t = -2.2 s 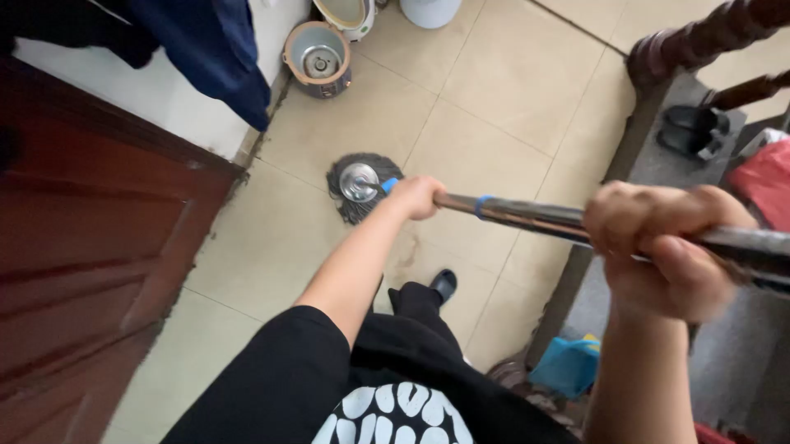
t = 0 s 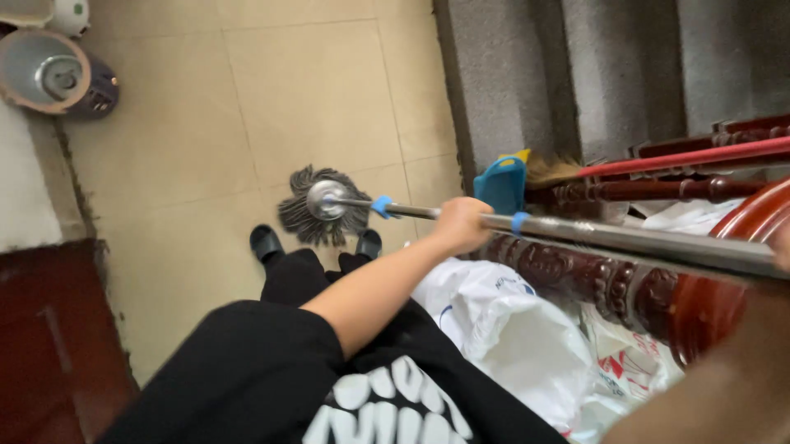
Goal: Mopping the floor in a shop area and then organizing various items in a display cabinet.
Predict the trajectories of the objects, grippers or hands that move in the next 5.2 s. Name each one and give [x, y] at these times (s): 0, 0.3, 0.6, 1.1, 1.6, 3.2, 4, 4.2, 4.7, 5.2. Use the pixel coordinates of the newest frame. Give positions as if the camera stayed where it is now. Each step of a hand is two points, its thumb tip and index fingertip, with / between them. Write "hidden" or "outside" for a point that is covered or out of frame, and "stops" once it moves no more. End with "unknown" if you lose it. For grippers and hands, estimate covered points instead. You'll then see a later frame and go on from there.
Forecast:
steel-handled spin mop with grey head: [518, 223] [567, 203] [562, 168] [435, 62] [394, 18] outside [474, 18] [506, 95] [622, 244] [592, 225]
left hand: [485, 227]/[484, 229] [534, 204]/[538, 202] [532, 175]/[539, 177] [443, 76]/[439, 70] [405, 70]/[416, 69] [434, 35]/[450, 15] [467, 65]/[480, 53] [494, 114]/[502, 112] [541, 229]/[551, 231] [529, 215]/[534, 216]

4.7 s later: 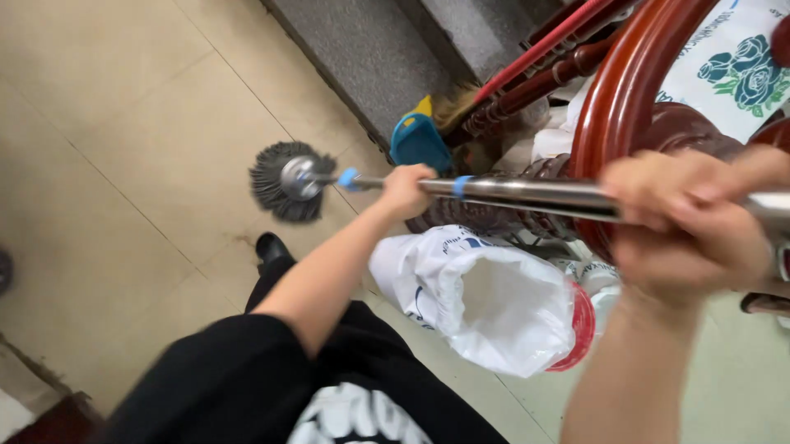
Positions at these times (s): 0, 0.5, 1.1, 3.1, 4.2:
steel-handled spin mop with grey head: [460, 187] [426, 182] [346, 269] [345, 390] outside
left hand: [422, 190]/[433, 187] [399, 184]/[404, 184] [326, 258]/[332, 264] [354, 344]/[357, 342] outside
right hand: [671, 193]/[697, 199] [624, 176]/[620, 189] [491, 288]/[480, 303] outside outside

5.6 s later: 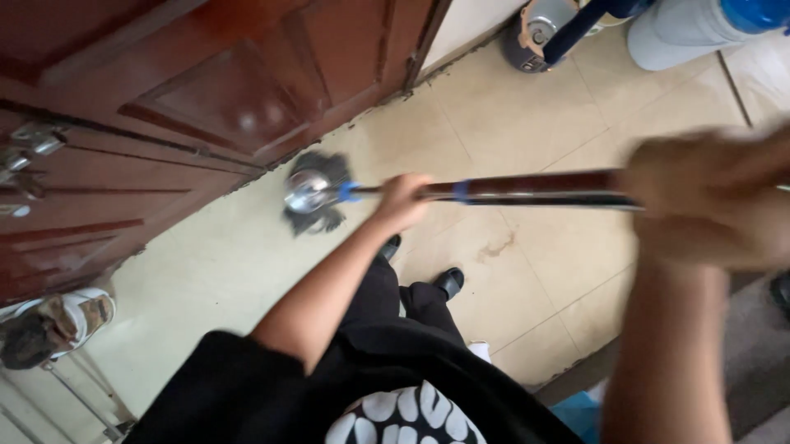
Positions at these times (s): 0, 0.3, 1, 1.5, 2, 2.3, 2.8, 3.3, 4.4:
steel-handled spin mop with grey head: [460, 191] [404, 209] [605, 229] [483, 288] [523, 408] [564, 441] [516, 388] [492, 360] outside
left hand: [432, 194]/[430, 203] [375, 212]/[378, 212] [557, 205]/[565, 211] [439, 268]/[449, 267] [464, 327]/[474, 334] [520, 349]/[527, 355] [483, 316]/[492, 327] [463, 307]/[475, 307] [506, 309]/[550, 300]
right hand: [663, 202]/[691, 239] [568, 208]/[590, 205] outside [715, 370]/[752, 386] outside outside outside outside outside

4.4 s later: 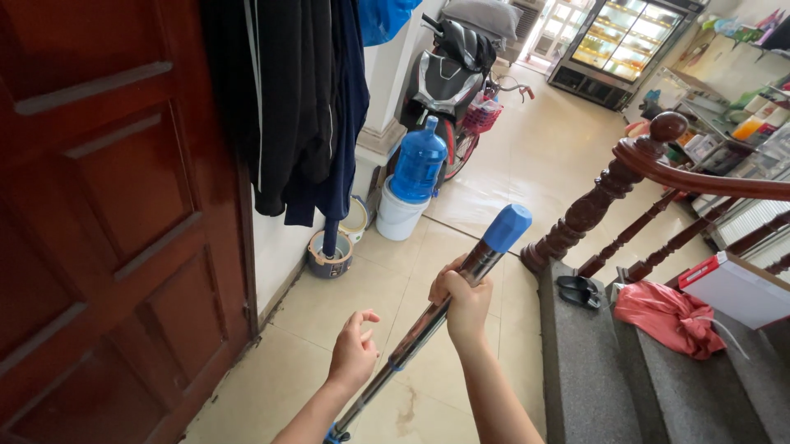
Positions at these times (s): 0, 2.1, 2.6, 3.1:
steel-handled spin mop with grey head: [394, 363] outside outside outside
left hand: [365, 348]/[377, 324] outside outside outside
right hand: [450, 279]/[449, 272] outside unknown

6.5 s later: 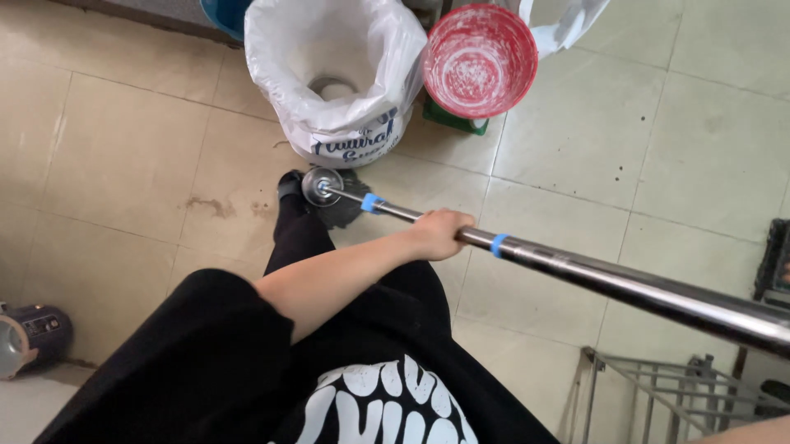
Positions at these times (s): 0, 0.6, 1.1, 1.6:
steel-handled spin mop with grey head: [497, 245] [525, 263] [443, 195] [357, 168]
left hand: [463, 243]/[471, 240] [491, 258]/[498, 255] [427, 207]/[432, 204] [377, 182]/[382, 173]

